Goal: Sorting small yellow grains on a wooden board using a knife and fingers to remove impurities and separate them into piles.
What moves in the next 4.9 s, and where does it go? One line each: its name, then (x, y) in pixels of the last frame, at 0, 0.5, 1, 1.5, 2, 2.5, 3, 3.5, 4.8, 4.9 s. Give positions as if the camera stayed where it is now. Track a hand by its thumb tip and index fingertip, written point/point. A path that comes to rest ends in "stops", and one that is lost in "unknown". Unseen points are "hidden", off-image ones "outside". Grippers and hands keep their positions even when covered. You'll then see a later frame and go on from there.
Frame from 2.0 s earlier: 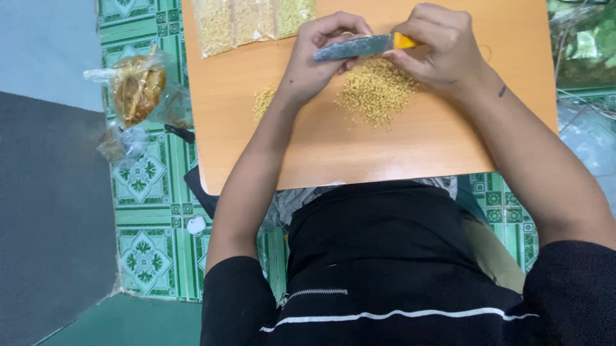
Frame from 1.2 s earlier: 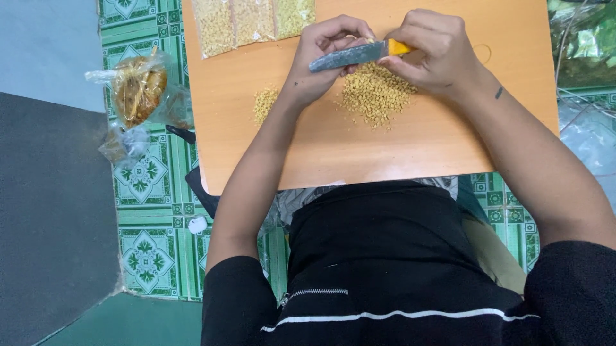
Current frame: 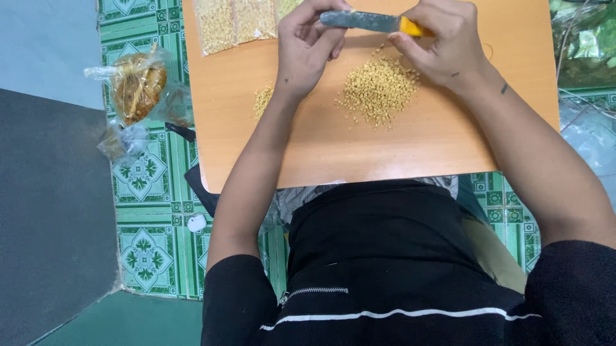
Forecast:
knife with yellow handle: (378, 22) (375, 32) (371, 40) (373, 33) (376, 25) (378, 21) (373, 28) (367, 39) stops
small yellow grain: (359, 23) (355, 20) (355, 22) (356, 24) (347, 16) (345, 9) (353, 14) (362, 20) (365, 26) (365, 26)
left hand: (344, 30)/(347, 8) (351, 25)/(353, 12) (365, 43)/(366, 25) (353, 40)/(354, 20) (345, 31)/(345, 11) (341, 26)/(341, 7) (356, 33)/(359, 16) (360, 28)/(360, 17) (362, 41)/(363, 24) (361, 41)/(362, 24)
right hand: (387, 30)/(398, 26) (386, 37)/(395, 30) (381, 47)/(394, 37) (385, 38)/(394, 29) (385, 34)/(397, 27) (387, 30)/(397, 27) (385, 36)/(395, 26) (379, 45)/(389, 36) stops

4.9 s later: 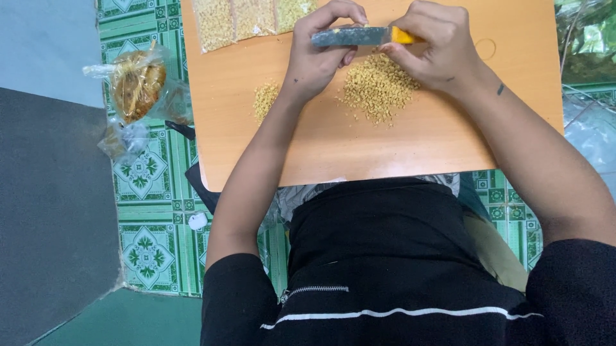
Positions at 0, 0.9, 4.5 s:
knife with yellow handle: (369, 36) (375, 17) (440, 14)
left hand: (362, 40)/(364, 23) (353, 32)/(352, 12) (374, 69)/(373, 74)
right hand: (380, 43)/(389, 32) (385, 27)/(397, 20) (419, 1)/(433, 3)

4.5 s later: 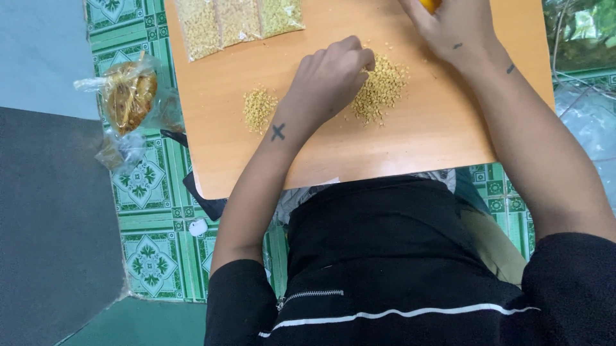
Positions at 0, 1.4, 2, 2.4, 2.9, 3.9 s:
knife with yellow handle: (428, 3) (418, 5) (374, 36) (382, 19) (392, 15) (355, 50)
small yellow grain: hidden (360, 49) (362, 42) (364, 38) (363, 35) (357, 34)
left hand: (362, 65)/(362, 69) (354, 54)/(355, 38) (360, 46)/(353, 27) (358, 43)/(361, 27) (359, 44)/(359, 33) (354, 41)/(358, 34)
right hand: outside (396, 2)/outside (363, 42)/(363, 32) (370, 38)/(368, 30) (369, 36)/(367, 30) (362, 51)/(371, 33)

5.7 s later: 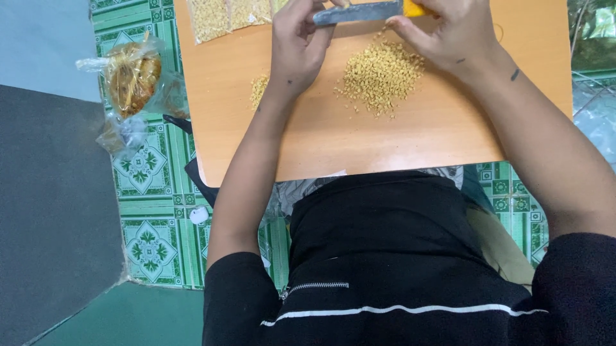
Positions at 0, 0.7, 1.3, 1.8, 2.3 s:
knife with yellow handle: (377, 11) (365, 29) (364, 32) (367, 27) (372, 16)
left hand: (336, 18)/(342, 4) (357, 21)/(361, 8) (363, 23)/(367, 17) (357, 22)/(363, 16) (353, 31)/(357, 9)
right hand: (391, 16)/outside (379, 32)/(391, 13) (377, 35)/(389, 18) (379, 31)/(392, 13) (386, 24)/(395, 2)

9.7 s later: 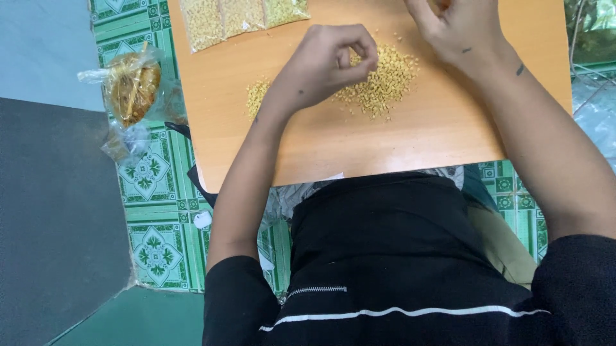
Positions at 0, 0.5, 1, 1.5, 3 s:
knife with yellow handle: (440, 3) (388, 35) (384, 45) (362, 33) (365, 24)
small yellow grain: hidden (361, 35) hidden hidden (337, 21)
left hand: (370, 65)/(372, 62) (357, 40)/(351, 21) (360, 40)/(362, 31) (357, 39)/(358, 34) (333, 39)/(335, 18)
right hand: outside/(425, 18) (366, 37)/(370, 23) (368, 41)/(371, 29) (369, 46)/(376, 22) (378, 28)/(386, 12)

